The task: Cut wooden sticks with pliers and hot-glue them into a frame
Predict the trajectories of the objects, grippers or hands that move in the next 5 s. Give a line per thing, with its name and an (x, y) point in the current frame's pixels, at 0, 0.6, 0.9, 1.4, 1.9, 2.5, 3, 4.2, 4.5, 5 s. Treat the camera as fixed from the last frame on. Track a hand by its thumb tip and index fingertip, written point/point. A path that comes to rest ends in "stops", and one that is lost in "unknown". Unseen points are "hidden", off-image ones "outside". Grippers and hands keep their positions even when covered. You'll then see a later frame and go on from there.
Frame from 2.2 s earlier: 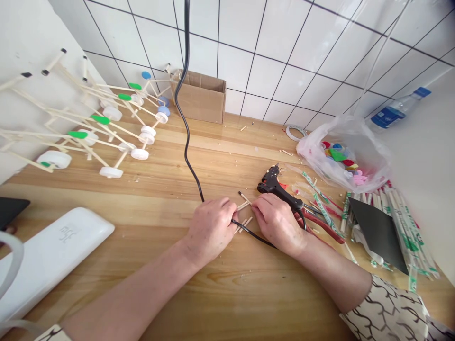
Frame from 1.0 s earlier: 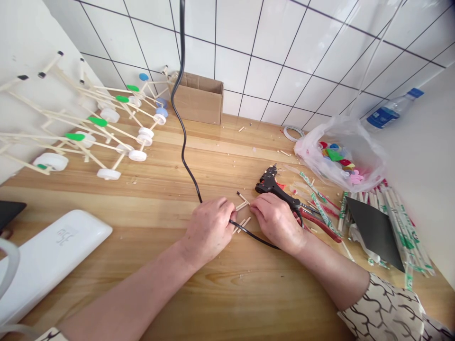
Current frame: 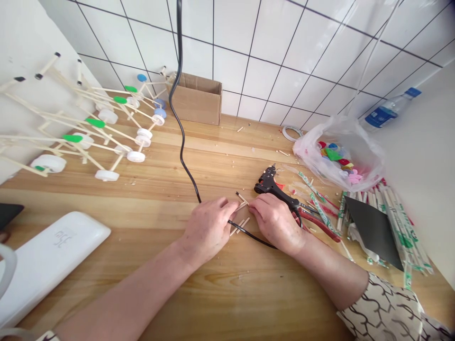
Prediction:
left hand: (227, 213)/(238, 209) (223, 216)/(242, 207) (224, 216)/(242, 206) (227, 214)/(238, 208) (227, 212)/(229, 219) stops

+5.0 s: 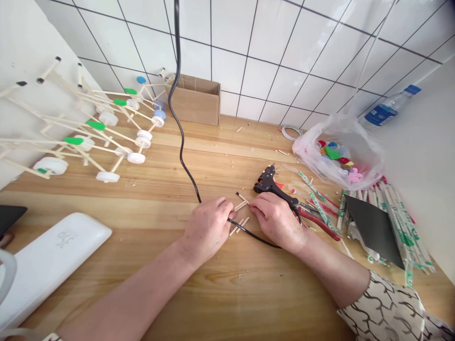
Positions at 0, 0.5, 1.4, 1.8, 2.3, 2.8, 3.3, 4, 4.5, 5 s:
left hand: (228, 211)/(229, 220) (230, 211)/(231, 217) (229, 211)/(231, 218) (225, 213)/(230, 218) (226, 212)/(230, 217) (228, 211)/(231, 217) (230, 211)/(231, 216) (218, 217)/(226, 223) (216, 222)/(229, 223) (219, 221)/(229, 225)
right hand: (254, 205)/(249, 211) (254, 206)/(250, 211) (254, 205)/(250, 211) (253, 212)/(243, 214) (254, 213)/(241, 212) (254, 213)/(242, 214) (258, 205)/(253, 209) (272, 196)/(272, 184) (271, 193)/(274, 184) (271, 195)/(275, 189)

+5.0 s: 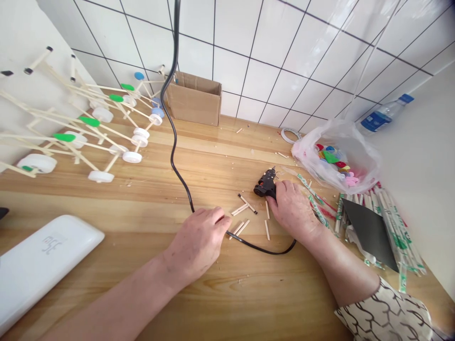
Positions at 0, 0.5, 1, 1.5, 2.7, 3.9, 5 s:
black hot glue gun: (272, 188) (295, 182) (281, 208) (273, 215) (279, 212) (288, 170) (251, 145)
left hand: (218, 225)/(229, 228) (213, 227)/(226, 232) (209, 234)/(221, 239) (208, 236)/(223, 239) (209, 233)/(221, 241) (220, 205)/(226, 208) (221, 189)/(224, 193)
right hand: (271, 197)/(274, 192) (289, 195)/(287, 189) (283, 228)/(282, 232) (278, 236)/(276, 237) (281, 231)/(285, 236) (288, 184)/(284, 173) (255, 168)/(251, 162)

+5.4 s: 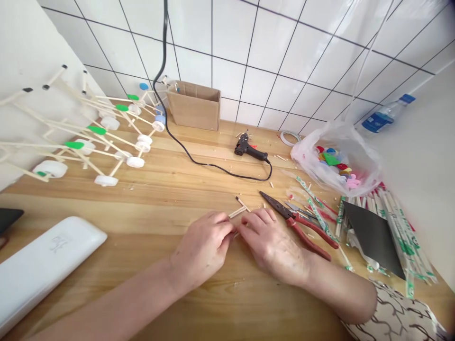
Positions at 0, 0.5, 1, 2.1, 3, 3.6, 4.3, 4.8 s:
left hand: (230, 229)/(236, 236) (229, 216)/(230, 216) (230, 214)/(232, 216) (233, 215)/(238, 217) (234, 212)/(234, 217) stops
right hand: (249, 235)/(238, 234) (257, 225)/(256, 232) (254, 212)/(254, 216) stops

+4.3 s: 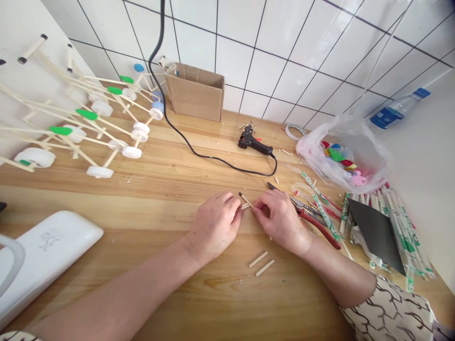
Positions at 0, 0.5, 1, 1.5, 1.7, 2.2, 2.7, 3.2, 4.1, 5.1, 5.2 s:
left hand: (238, 208)/(237, 214) (238, 208)/(237, 214) (238, 208)/(237, 214) (237, 206)/(243, 200) (230, 198)/(241, 192) (227, 200)/(246, 194) (226, 200)/(244, 196) (228, 197)/(243, 193) (234, 212)/(231, 213) (239, 209)/(242, 213) (240, 209)/(242, 213)
right hand: (256, 207)/(257, 214) (255, 208)/(259, 214) (254, 209)/(258, 214) (260, 205)/(257, 207) (264, 206)/(260, 207) (259, 214)/(255, 214) (259, 213)/(255, 214) (259, 213)/(255, 213) (260, 221)/(253, 220) (258, 212)/(250, 210) (257, 212)/(250, 209)

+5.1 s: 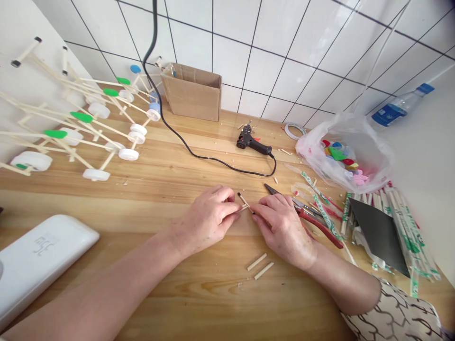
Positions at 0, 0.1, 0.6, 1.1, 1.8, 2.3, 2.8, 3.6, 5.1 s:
right hand: (256, 213)/(248, 211) (256, 214)/(248, 211) (254, 211)/(250, 214) (255, 210)/(248, 214) (254, 210)/(250, 214) (254, 210)/(250, 215) (254, 210)/(249, 215) (263, 205)/(257, 210) (254, 209)/(254, 216)

